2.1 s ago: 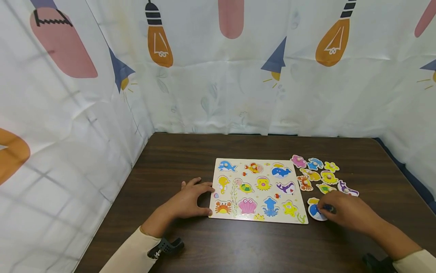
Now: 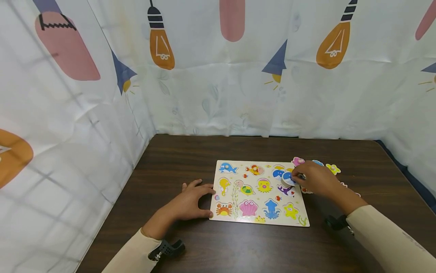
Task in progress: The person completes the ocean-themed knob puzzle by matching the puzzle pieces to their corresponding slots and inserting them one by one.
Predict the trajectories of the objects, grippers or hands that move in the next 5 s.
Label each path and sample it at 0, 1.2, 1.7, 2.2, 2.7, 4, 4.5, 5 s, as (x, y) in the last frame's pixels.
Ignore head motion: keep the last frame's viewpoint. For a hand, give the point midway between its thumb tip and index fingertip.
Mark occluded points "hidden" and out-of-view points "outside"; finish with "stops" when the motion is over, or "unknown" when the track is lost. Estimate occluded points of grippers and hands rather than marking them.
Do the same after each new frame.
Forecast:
blue whale puzzle piece: (288, 178) (279, 173) stops
right hand: (288, 182) (277, 176) (275, 176) (275, 176) (275, 176) (300, 185) (308, 182) (307, 179)

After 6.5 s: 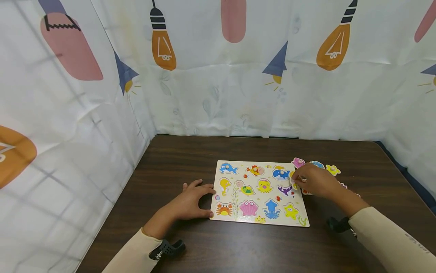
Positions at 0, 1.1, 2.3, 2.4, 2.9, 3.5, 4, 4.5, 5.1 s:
yellow seahorse puzzle piece: (294, 180) (281, 183) (259, 184) (257, 184) (250, 183) (243, 184) (236, 184) (231, 185) (224, 186)
right hand: (289, 185) (276, 188) (253, 187) (251, 187) (244, 186) (236, 186) (230, 186) (224, 187) (217, 188)

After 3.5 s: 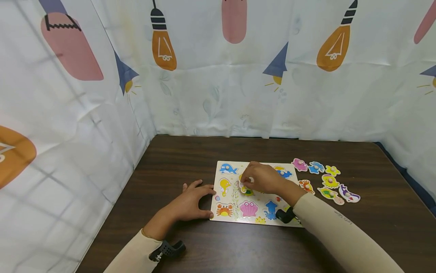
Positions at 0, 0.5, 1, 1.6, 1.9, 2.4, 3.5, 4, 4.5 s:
yellow seahorse puzzle piece: (243, 184) (236, 185) (231, 186) (224, 187) stops
right hand: (236, 186) (230, 187) (224, 187) (217, 189) (216, 189) (215, 190) (240, 190) (257, 192) (271, 194)

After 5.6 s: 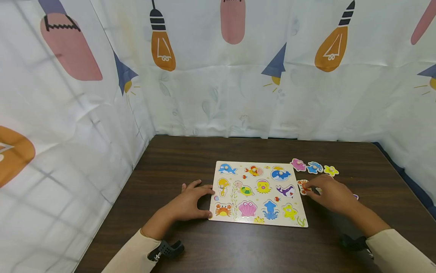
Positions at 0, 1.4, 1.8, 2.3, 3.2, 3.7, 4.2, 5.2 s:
green turtle puzzle piece: hidden (324, 198) (326, 199) (321, 192) (293, 187) (284, 185) (274, 184) (257, 184)
right hand: (301, 194) (321, 199) (322, 200) (319, 199) (291, 191) (281, 190) (271, 190) (252, 191)

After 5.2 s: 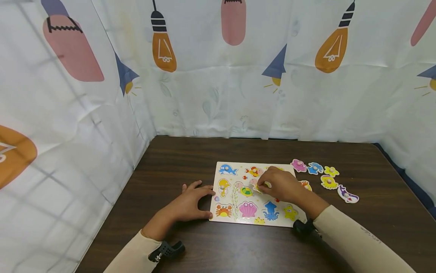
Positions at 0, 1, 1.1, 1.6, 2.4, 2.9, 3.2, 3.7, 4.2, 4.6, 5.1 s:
green turtle puzzle piece: (258, 185) (245, 189) (245, 189) (242, 189) (243, 189) stops
right hand: (252, 191) (241, 193) (240, 193) (237, 194) (239, 194) (250, 194) (259, 194) (277, 191) (291, 190) (300, 188) (311, 186)

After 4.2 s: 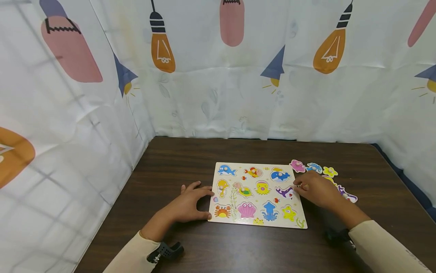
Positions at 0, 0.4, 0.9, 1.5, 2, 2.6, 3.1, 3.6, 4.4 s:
yellow octopus puzzle piece: (328, 180) (328, 180) (328, 180) (325, 183) (325, 182) (319, 183) (310, 182) (299, 184) (282, 185)
right hand: (290, 191) (299, 189) (309, 187) (320, 184) (322, 185) (316, 186) (307, 186) (296, 188) (278, 189)

